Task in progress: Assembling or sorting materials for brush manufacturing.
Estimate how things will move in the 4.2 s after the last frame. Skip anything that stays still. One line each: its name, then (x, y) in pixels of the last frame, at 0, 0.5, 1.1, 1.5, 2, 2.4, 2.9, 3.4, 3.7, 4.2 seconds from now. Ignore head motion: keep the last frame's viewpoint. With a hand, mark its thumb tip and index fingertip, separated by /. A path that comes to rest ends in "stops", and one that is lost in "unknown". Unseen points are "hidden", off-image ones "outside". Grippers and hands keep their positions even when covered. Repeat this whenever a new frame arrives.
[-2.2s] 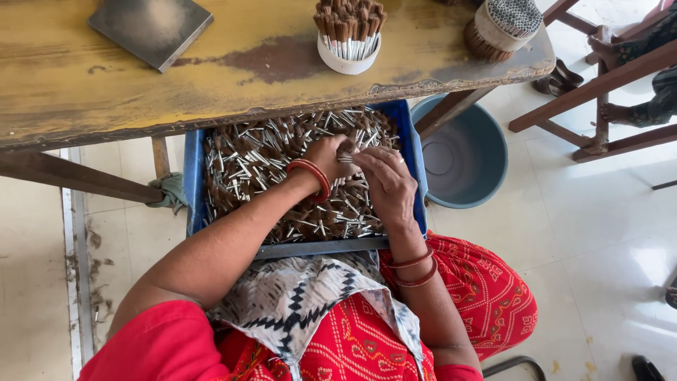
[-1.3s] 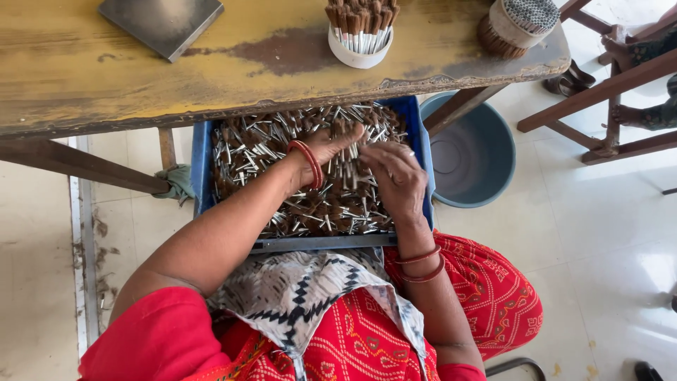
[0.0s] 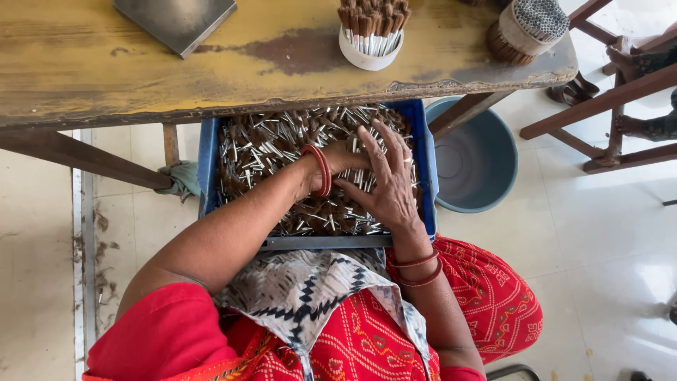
bunch of brown brush tips with metal ferrules: (360, 164) (354, 140) (360, 142) (358, 136) (361, 147) (354, 144) (361, 157) (361, 148) (362, 144) (349, 132)
left hand: (376, 164)/(384, 155) (369, 154)/(358, 149) (371, 156)/(368, 153) (374, 148)/(370, 149) (369, 166)/(361, 154) (360, 163)/(352, 147) (368, 178)/(374, 153) (366, 169)/(361, 154) (370, 163)/(365, 151) (363, 122)/(368, 128)
right hand: (341, 183)/(363, 132) (374, 158)/(373, 146) (367, 163)/(367, 152) (367, 165)/(370, 152) (375, 159)/(374, 145) (376, 160)/(378, 148) (352, 186)/(372, 129) (379, 166)/(379, 145) (374, 170)/(370, 157) (365, 175)/(351, 158)

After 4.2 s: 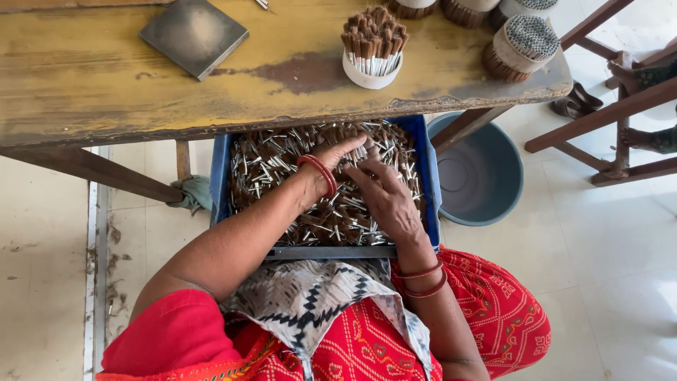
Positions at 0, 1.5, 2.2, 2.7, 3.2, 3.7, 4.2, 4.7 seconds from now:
bunch of brown brush tips with metal ferrules: (349, 146) (347, 147) (360, 157) (352, 148) (366, 162) (352, 149) (361, 158) (362, 176)
left hand: (363, 136)/(368, 142) (363, 139)/(368, 139) (382, 180)/(388, 163) (372, 143)/(376, 149) (385, 184)/(386, 168) (370, 151)/(378, 150) (380, 174)/(385, 159) (379, 196)/(386, 172)
right hand: (365, 186)/(351, 169) (383, 170)/(376, 154) (359, 182)/(381, 140) (358, 189)/(349, 171) (385, 167)/(384, 161) (354, 189)/(352, 161) (380, 168)/(382, 152) (349, 201)/(357, 148)

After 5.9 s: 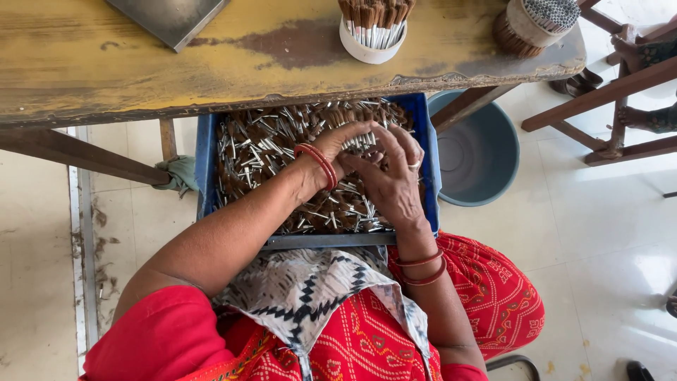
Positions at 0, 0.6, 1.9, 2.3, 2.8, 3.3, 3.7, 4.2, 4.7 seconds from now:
bunch of brown brush tips with metal ferrules: (358, 138) (373, 145) (367, 146) (366, 145) (367, 143) (359, 134) (363, 149) (366, 151) (359, 129)
left hand: (368, 124)/(376, 125) (382, 172)/(382, 128) (373, 158)/(373, 136) (374, 153)/(374, 128) (376, 172)/(369, 143) (377, 144)/(381, 136) (376, 176)/(381, 152) (374, 163)/(375, 111) (378, 150)/(379, 134)
right hand: (360, 168)/(351, 157) (389, 149)/(396, 130) (368, 157)/(374, 138) (366, 160)/(373, 144) (368, 163)/(377, 151) (359, 167)/(379, 143) (350, 180)/(368, 124) (375, 156)/(385, 137) (394, 144)/(399, 137)

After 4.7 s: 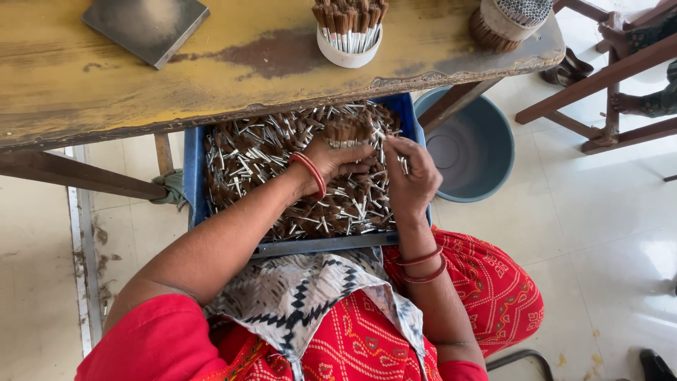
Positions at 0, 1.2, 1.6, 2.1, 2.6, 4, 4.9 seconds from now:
bunch of brown brush tips with metal ferrules: (348, 133) (340, 18) outside outside outside outside outside
white ring holder of upright brush tips: (349, 33) (349, 33) (352, 18) (342, 4) outside outside outside
left hand: (368, 153)/(368, 137) (356, 50)/(351, 8) outside outside outside outside outside
right hand: (382, 147)/(386, 140) (352, 28)/outside (346, 8)/outside (337, 11)/outside outside (348, 17)/outside (285, 14)/outside

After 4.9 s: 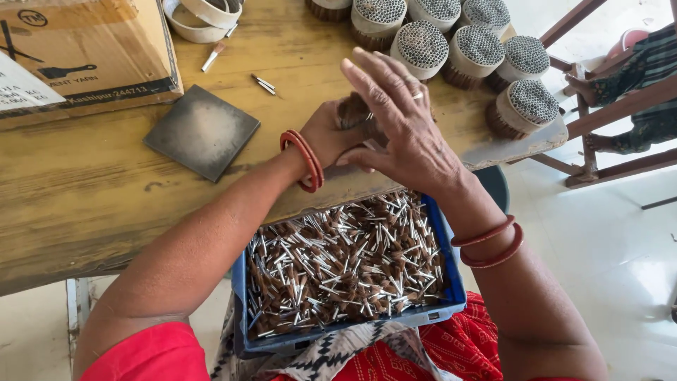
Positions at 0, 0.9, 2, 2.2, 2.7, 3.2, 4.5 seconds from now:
white ring holder of upright brush tips: (379, 129) (392, 122) (396, 104) (396, 101) (396, 102) hidden (405, 81)
left hand: (378, 124)/(386, 104) (393, 164)/(385, 71) (392, 125)/(367, 46) (399, 140)/(369, 49) (408, 136)/(368, 50) (409, 125)/(367, 45) (395, 102)/(377, 36)
right hand: (343, 155)/(348, 68) (407, 142)/(399, 138) (337, 208)/(316, 187) (306, 352)/(257, 321) outside (313, 192)/(290, 192) (342, 248)/(323, 221)

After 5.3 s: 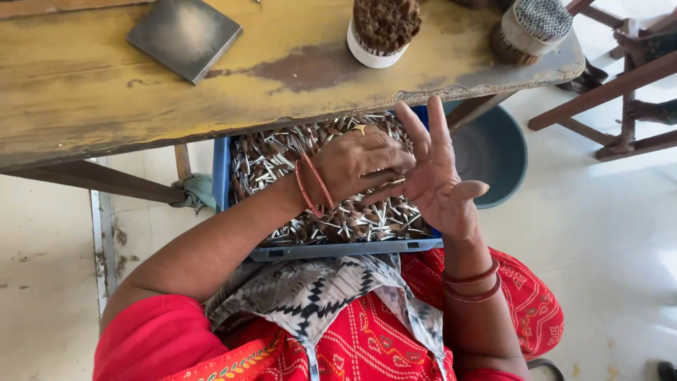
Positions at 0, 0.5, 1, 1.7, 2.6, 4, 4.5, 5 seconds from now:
small bunch of brown brush tips with metal ferrules: hidden hidden hidden (384, 169) (368, 154) (364, 164) (368, 156) (365, 158)
left hand: (397, 178)/(408, 158) (398, 191)/(405, 169) (349, 211)/(386, 186) (389, 189)/(385, 169) (381, 166)/(381, 160) (382, 183)/(381, 170) (384, 166)/(390, 156) (375, 175)/(372, 163)
right hand: (488, 188)/(436, 98) (493, 194)/(426, 123) (437, 158)/(456, 125) (385, 186)/(391, 146) (388, 160)/(385, 146) (380, 172)/(373, 162) (358, 180)/(376, 142) (370, 178)/(365, 162)

